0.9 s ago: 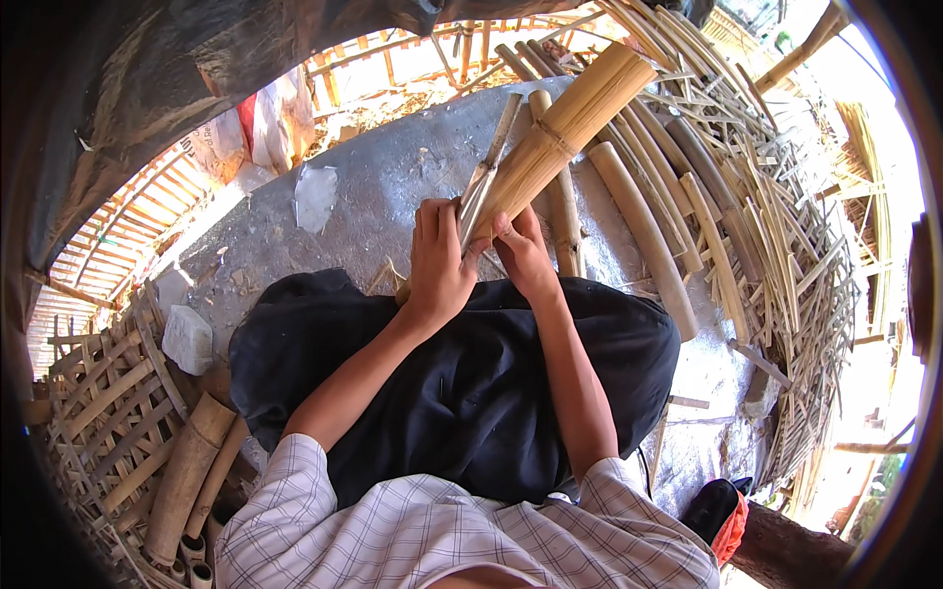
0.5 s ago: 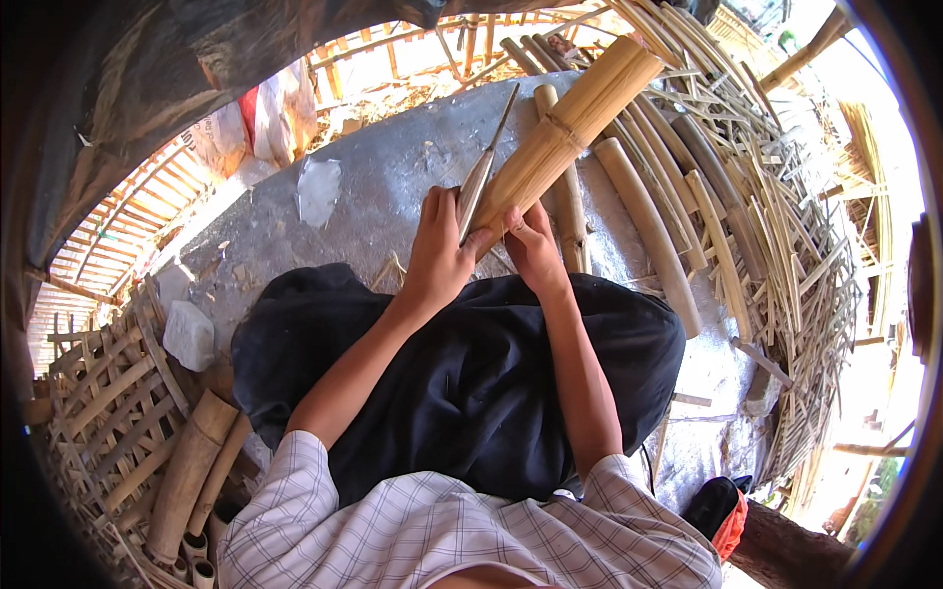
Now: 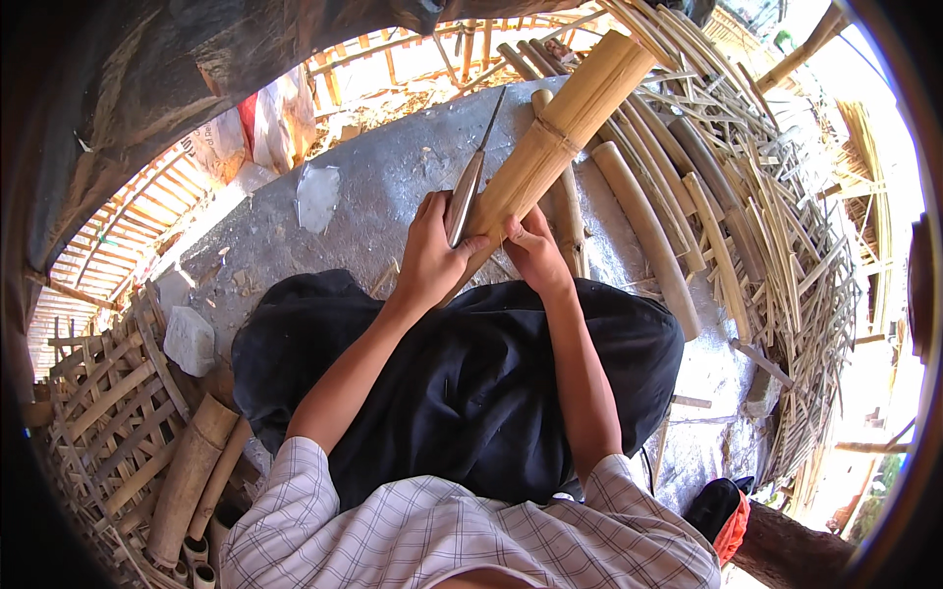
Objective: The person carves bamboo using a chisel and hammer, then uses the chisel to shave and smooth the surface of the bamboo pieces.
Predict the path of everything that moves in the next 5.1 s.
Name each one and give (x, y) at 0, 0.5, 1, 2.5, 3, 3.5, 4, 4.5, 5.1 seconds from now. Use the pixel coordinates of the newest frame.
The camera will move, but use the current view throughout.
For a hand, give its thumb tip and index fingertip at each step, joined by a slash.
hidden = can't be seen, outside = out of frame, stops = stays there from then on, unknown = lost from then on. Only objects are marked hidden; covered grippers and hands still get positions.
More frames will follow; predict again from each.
wide split bamboo tube: (528, 169) (585, 176) (562, 162) (500, 206) (463, 213) (433, 171) (421, 192) (415, 199) (415, 196)
long metal knife: (469, 184) (489, 205) (472, 223) (306, 211) (281, 254) stops
narrow round bamboo pole: (564, 194) (564, 194) (564, 194) (564, 194) (564, 194) (564, 194) (572, 182) (545, 128) (517, 161)
left hand: (485, 237)/(463, 205) (508, 255)/(484, 214) (502, 250)/(472, 201) (307, 207)/(304, 195) (409, 285)/(395, 237) (387, 241)/(368, 205) (387, 257)/(361, 213) (397, 255)/(362, 215) (396, 250)/(359, 211)
right hand: (512, 213)/(496, 187) (541, 254)/(505, 187) (541, 233)/(503, 182) (504, 206)/(485, 202) (470, 236)/(475, 231) (536, 253)/(539, 245) (569, 255)/(600, 223) (575, 215)/(594, 193) (561, 245)/(577, 218)

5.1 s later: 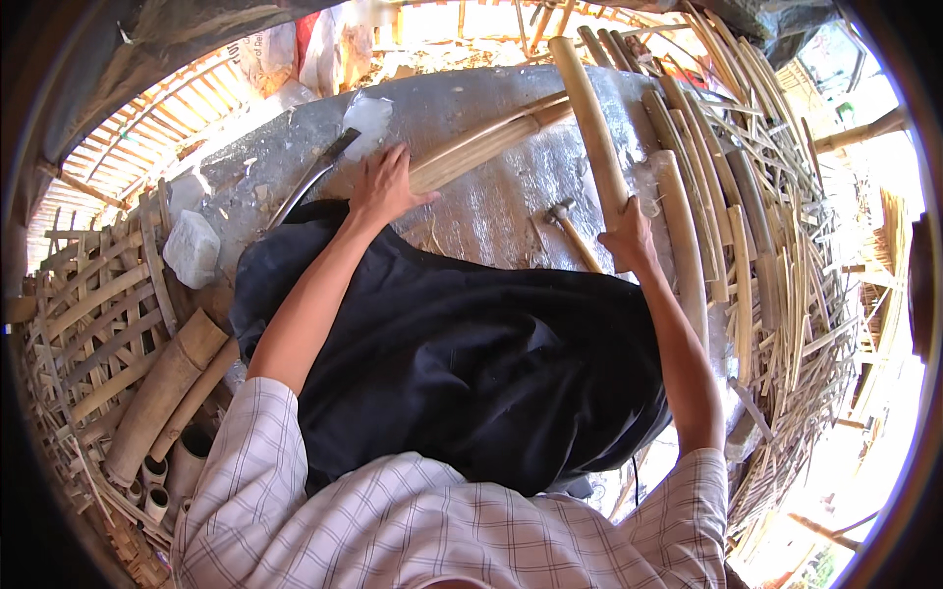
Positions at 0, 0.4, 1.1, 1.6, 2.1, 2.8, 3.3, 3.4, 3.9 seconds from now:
wide split bamboo tube: (471, 147) (476, 148) (466, 141) (465, 140) (482, 137) (495, 138) (520, 139) (514, 141) (591, 163)
narrow round bamboo pole: (595, 140) (699, 106) (513, 164) (537, 101) (430, 174) (680, 172) (677, 211) (678, 222) (678, 222)
left hand: (435, 198)/(405, 149) (436, 194)/(407, 144) (420, 182)/(404, 147) (410, 176)/(393, 141) (325, 139)/(316, 136) (412, 174)/(401, 145) (450, 191)/(426, 145) (447, 191)/(424, 148) (464, 195)/(451, 163)
right hand: (602, 237)/(624, 215) (664, 189)/(678, 162) (537, 264)/(556, 239) (560, 211)/(594, 180) (497, 255)/(509, 223) (657, 254)/(675, 232) (624, 264)/(636, 254) (632, 247)/(642, 239) (683, 168)/(709, 167)

